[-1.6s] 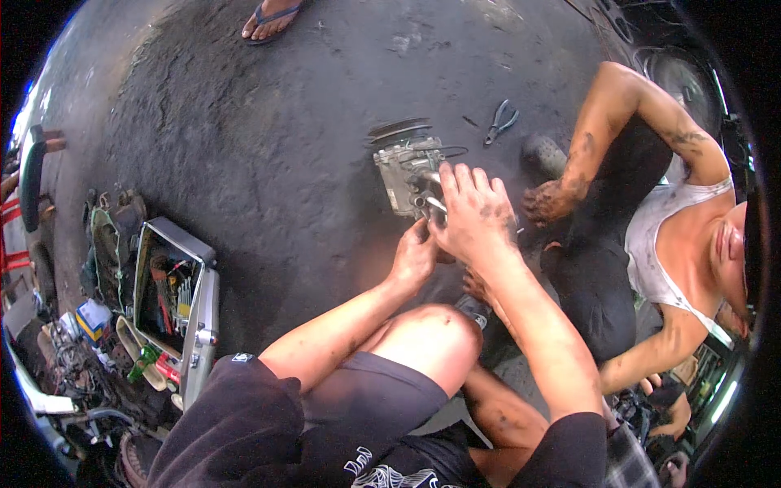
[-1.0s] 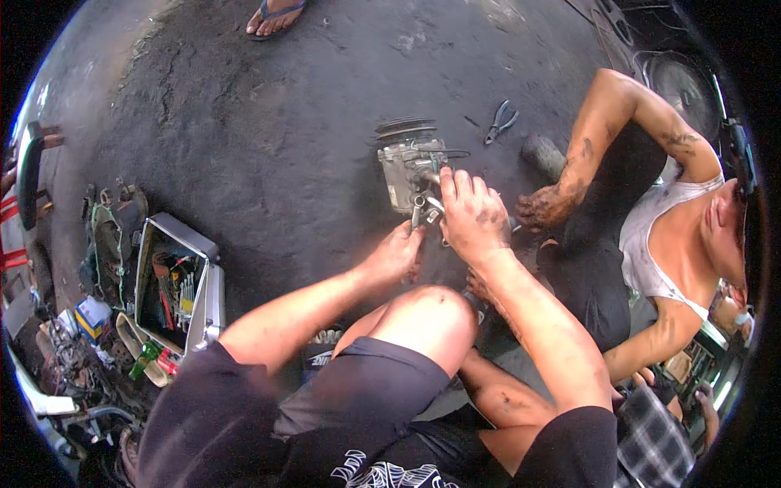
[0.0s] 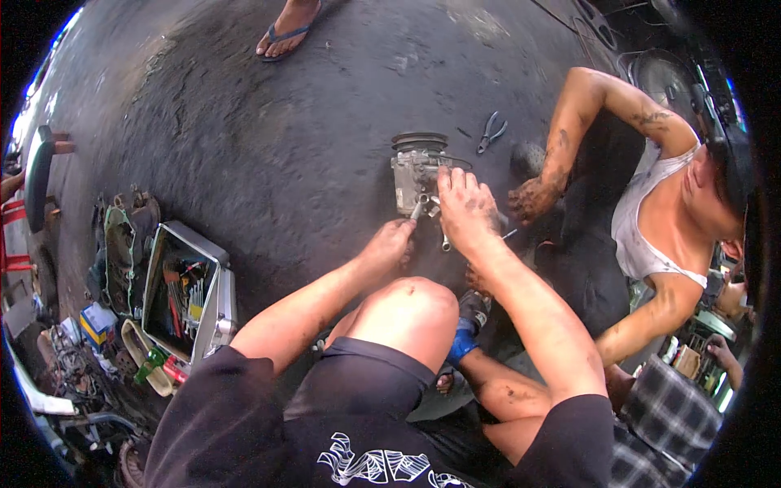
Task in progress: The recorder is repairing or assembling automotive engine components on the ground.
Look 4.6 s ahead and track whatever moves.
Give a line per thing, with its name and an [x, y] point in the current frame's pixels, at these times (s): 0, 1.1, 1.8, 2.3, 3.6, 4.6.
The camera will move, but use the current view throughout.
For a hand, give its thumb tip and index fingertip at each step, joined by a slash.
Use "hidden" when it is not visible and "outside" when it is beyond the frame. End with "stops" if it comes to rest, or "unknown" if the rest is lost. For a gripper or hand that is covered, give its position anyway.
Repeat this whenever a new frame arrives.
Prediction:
grey metal AC compressor with pulley and hose stubs: [420, 174] [434, 176] [432, 174] [434, 172] [439, 177] [441, 172]
silver combination wrench: [415, 213] [441, 212] [436, 206] [440, 203] [423, 175] [432, 200]
left hand: [415, 220]/[418, 232] [444, 219]/[439, 227] [438, 217]/[434, 221] [447, 215]/[436, 210] [418, 181]/[413, 181] [430, 217]/[427, 214]
right hand: [450, 205]/[447, 171] [470, 198]/[469, 176] [457, 190]/[467, 183] [460, 194]/[466, 188] [458, 191]/[470, 190] [465, 199]/[476, 191]

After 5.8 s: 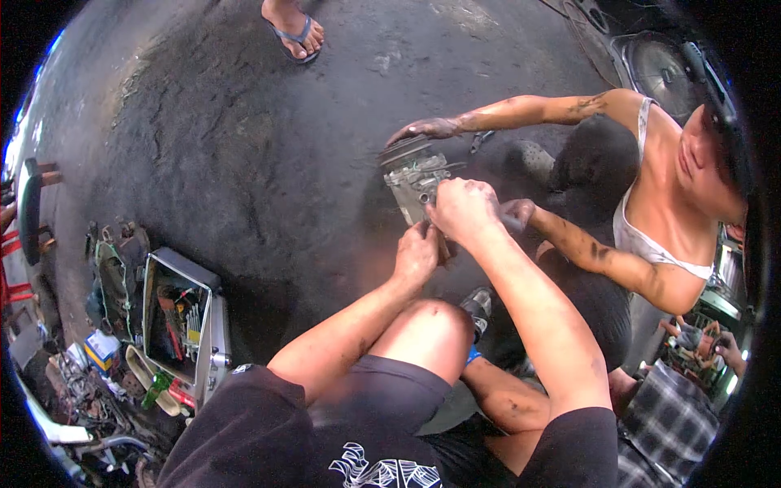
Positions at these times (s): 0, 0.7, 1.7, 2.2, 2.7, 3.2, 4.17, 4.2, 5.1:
grey metal AC compressor with pulley and hose stubs: [416, 179] [414, 182] [431, 188] [421, 187] [408, 190] [412, 192] [429, 199] [429, 199] [422, 187]
silver combination wrench: [425, 216] [423, 216] [422, 213] [420, 212] [423, 216] [439, 218] [358, 237] [354, 237] [343, 259]
left hand: [447, 234]/[432, 234] [438, 241]/[431, 242] [423, 231]/[415, 228] [424, 228]/[423, 229] [419, 232]/[416, 239] [441, 232]/[439, 239] [366, 241]/[358, 247] [364, 245]/[353, 250] [357, 219]/[346, 190]
right hand: [434, 206]/[451, 198] [433, 208]/[452, 202] [444, 205]/[459, 202] [445, 208]/[461, 200] [446, 214]/[447, 183] [446, 211]/[453, 185] [505, 233]/[523, 214] [502, 244]/[520, 225] [382, 227]/[377, 205]

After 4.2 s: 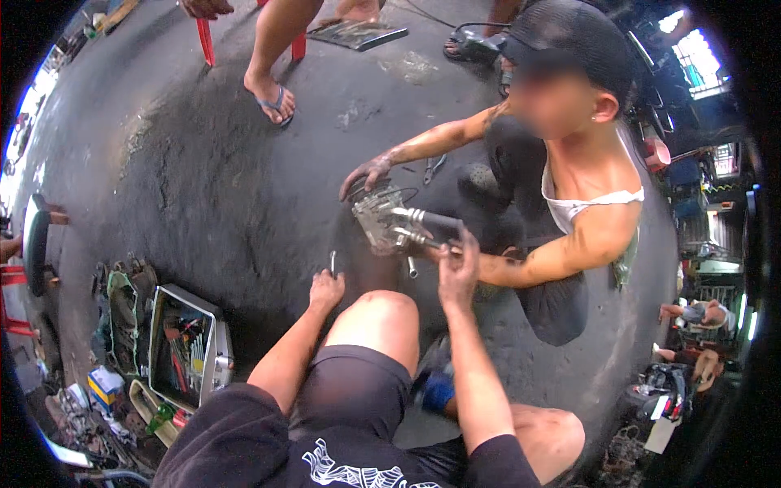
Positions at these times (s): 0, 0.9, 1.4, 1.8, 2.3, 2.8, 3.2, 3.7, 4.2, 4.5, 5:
silver combination wrench: [332, 266] [324, 283] stops
left hand: [341, 273]/[333, 280] [329, 239]/[319, 220] [324, 303]/[303, 296] [335, 336]/[289, 325] stops
right hand: [445, 241]/[459, 224] [347, 240]/[341, 224] [331, 243]/[322, 223] [335, 243]/[334, 228] [338, 246]/[338, 229] [341, 243]/[342, 229] [340, 244]/[341, 229] [340, 245]/[337, 227] [333, 250]/[326, 229] [332, 251]/[324, 230] [337, 247]/[331, 228]

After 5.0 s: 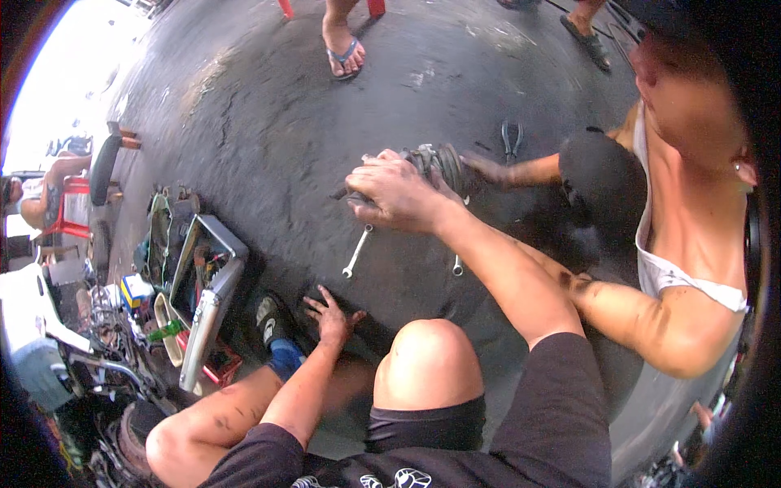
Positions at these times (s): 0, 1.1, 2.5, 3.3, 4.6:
grey metal AC compressor with pulley and hose stubs: [428, 170] [399, 181] [418, 172] [422, 170] [425, 172]
right hand: [354, 211]/[356, 187] [349, 194]/[354, 179] [339, 197]/[349, 186] [344, 203]/[353, 190] [332, 202]/[345, 189]

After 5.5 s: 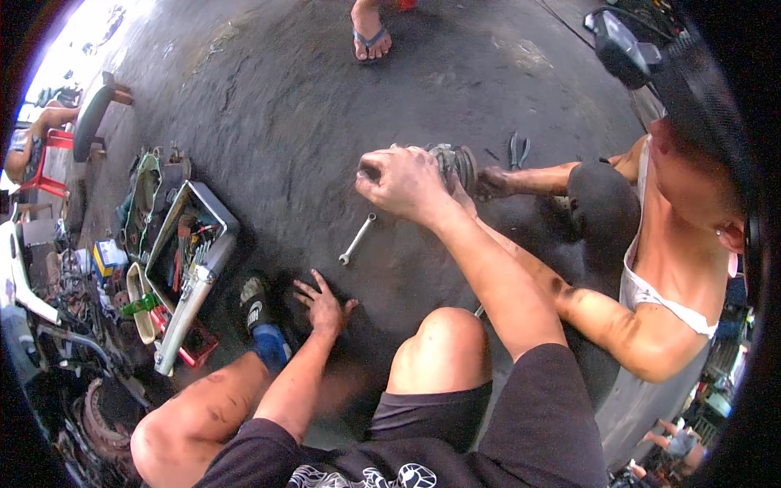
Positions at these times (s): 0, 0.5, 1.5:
grey metal AC compressor with pulley and hose stubs: [442, 170] [439, 171] [422, 180]
right hand: [363, 179]/[370, 169] [358, 179]/[368, 173] [426, 146]/[423, 131]

